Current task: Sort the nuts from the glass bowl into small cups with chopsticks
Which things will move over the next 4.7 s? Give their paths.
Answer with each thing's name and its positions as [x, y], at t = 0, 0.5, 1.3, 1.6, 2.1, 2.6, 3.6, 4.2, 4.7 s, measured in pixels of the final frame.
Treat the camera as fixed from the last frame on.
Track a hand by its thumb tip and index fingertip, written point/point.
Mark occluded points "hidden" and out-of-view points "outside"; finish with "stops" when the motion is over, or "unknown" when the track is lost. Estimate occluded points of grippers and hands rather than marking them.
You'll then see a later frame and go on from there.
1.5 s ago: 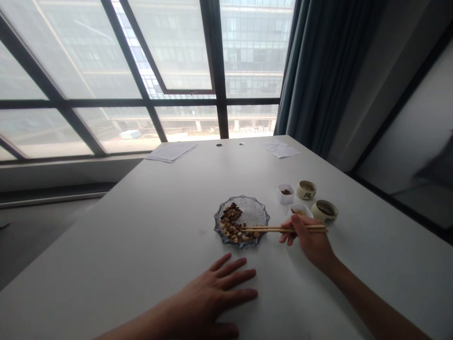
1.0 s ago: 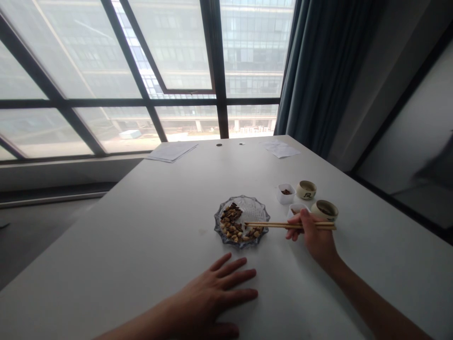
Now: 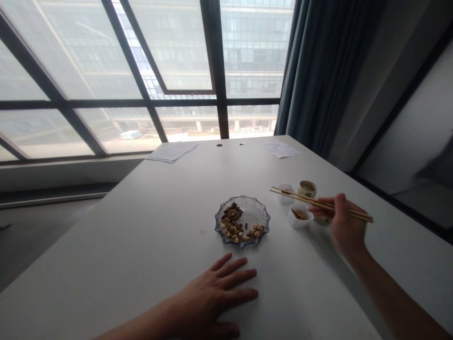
pair of wooden chopsticks: [321, 204] [286, 229] [288, 223] [322, 203] [329, 200] [293, 223] [320, 206] [331, 200] [287, 225]
small dark nut: hidden hidden [243, 216] [273, 186] hidden hidden hidden hidden hidden
small dark nut: [246, 226] [246, 226] [246, 226] [246, 226] [246, 226] [246, 226] [271, 188] hidden hidden
right hand: [337, 192]/[320, 202] [292, 215]/[284, 228] [298, 210]/[288, 222] [339, 192]/[321, 201] [344, 189]/[328, 198] [298, 211]/[291, 220] [333, 195]/[317, 203] [343, 188]/[329, 198] [292, 215]/[285, 223]

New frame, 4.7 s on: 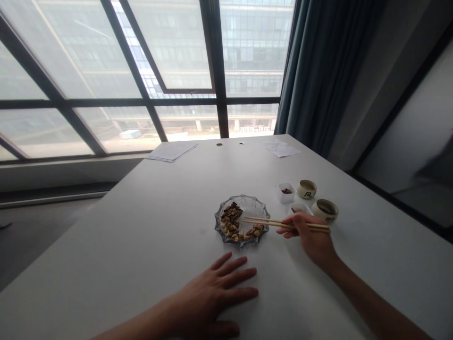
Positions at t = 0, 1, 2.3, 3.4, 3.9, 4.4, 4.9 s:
pair of wooden chopsticks: [287, 224] [288, 224] [280, 226] [284, 223] [357, 199] [344, 198] [285, 223]
small tan nut: hidden hidden hidden [239, 219] [298, 199] hidden hidden
right hand: [292, 214]/[284, 222] [296, 211]/[287, 221] [285, 219]/[278, 226] [292, 212]/[285, 220] [366, 182]/[359, 194] [359, 183]/[345, 195] [292, 213]/[283, 221]

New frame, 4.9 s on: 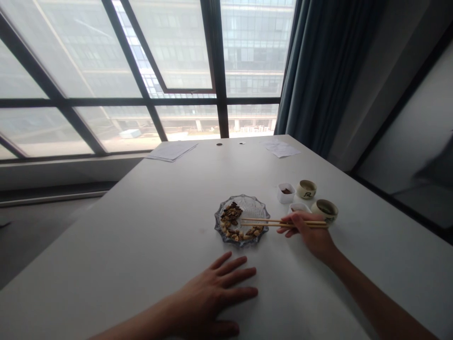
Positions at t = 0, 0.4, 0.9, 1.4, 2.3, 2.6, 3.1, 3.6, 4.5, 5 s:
pair of wooden chopsticks: [285, 223] [300, 216] [260, 205] [264, 201] [253, 210] [256, 215] [274, 202] [257, 216] [260, 212] [267, 204]
left hand: [235, 338]/[260, 295] [234, 339]/[260, 297] [234, 339]/[260, 296] [231, 336]/[259, 297] [235, 314]/[258, 296] [236, 313]/[260, 297] unknown
right hand: [291, 213]/[283, 221] [297, 204]/[289, 214] [248, 189]/[256, 210] [252, 185]/[258, 205] [240, 196]/[252, 218] [246, 194]/[253, 217] [260, 187]/[264, 207] [245, 200]/[250, 221] [246, 199]/[256, 218] [257, 189]/[260, 207]

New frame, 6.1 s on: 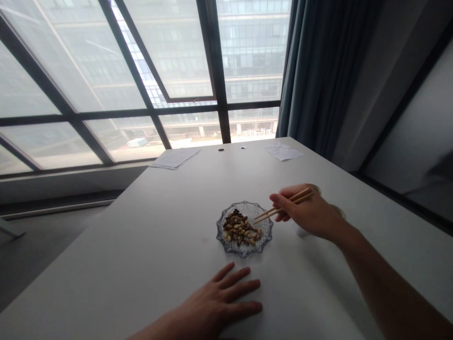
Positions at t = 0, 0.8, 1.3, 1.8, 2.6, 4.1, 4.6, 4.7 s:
pair of wooden chopsticks: [282, 207] [271, 217] [308, 188] [344, 171] [279, 214] [347, 170] [315, 187] [303, 197]
right hand: [266, 198]/[275, 213] [257, 207]/[265, 224] [294, 172]/[296, 187] [337, 160]/[335, 169] [262, 208]/[273, 220] [338, 158]/[339, 167] [301, 173]/[304, 184] [287, 192]/[293, 201]

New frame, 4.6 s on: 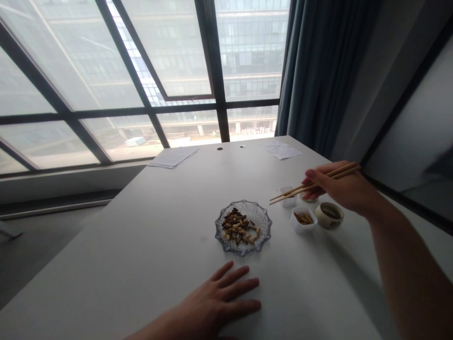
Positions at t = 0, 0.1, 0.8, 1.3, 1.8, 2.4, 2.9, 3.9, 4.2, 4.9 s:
pair of wooden chopsticks: [314, 185] [301, 195] [280, 211] [331, 170] [341, 170] [281, 209] [271, 217] [343, 172] [340, 170] [271, 222]
right hand: [299, 171]/[303, 182] [286, 190]/[292, 199] [265, 204]/[274, 216] [320, 154]/[319, 168] [330, 157]/[331, 168] [265, 200]/[274, 211] [256, 206]/[266, 219] [332, 159]/[332, 170] [329, 158]/[330, 167] [253, 211]/[266, 225]

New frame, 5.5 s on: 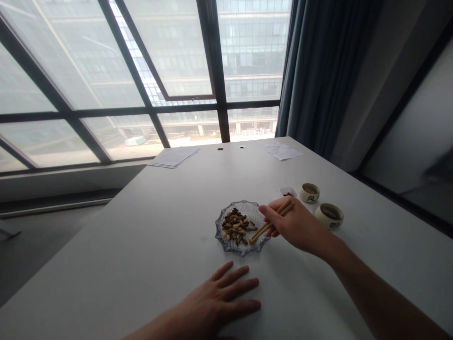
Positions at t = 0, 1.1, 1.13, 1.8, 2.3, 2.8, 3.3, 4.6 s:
pair of wooden chopsticks: [271, 222] [351, 167] [349, 168] [266, 217] [265, 218] [296, 199] [341, 190] [273, 209]
small tan nut: hidden hidden hidden hidden [241, 232] [257, 218] [304, 211] hidden
right hand: [253, 210]/[265, 227] [342, 153]/[339, 163] [339, 153]/[336, 164] [254, 207]/[262, 222] [252, 207]/[260, 220] [280, 184]/[284, 198] [320, 178]/[325, 187] [261, 196]/[267, 212]

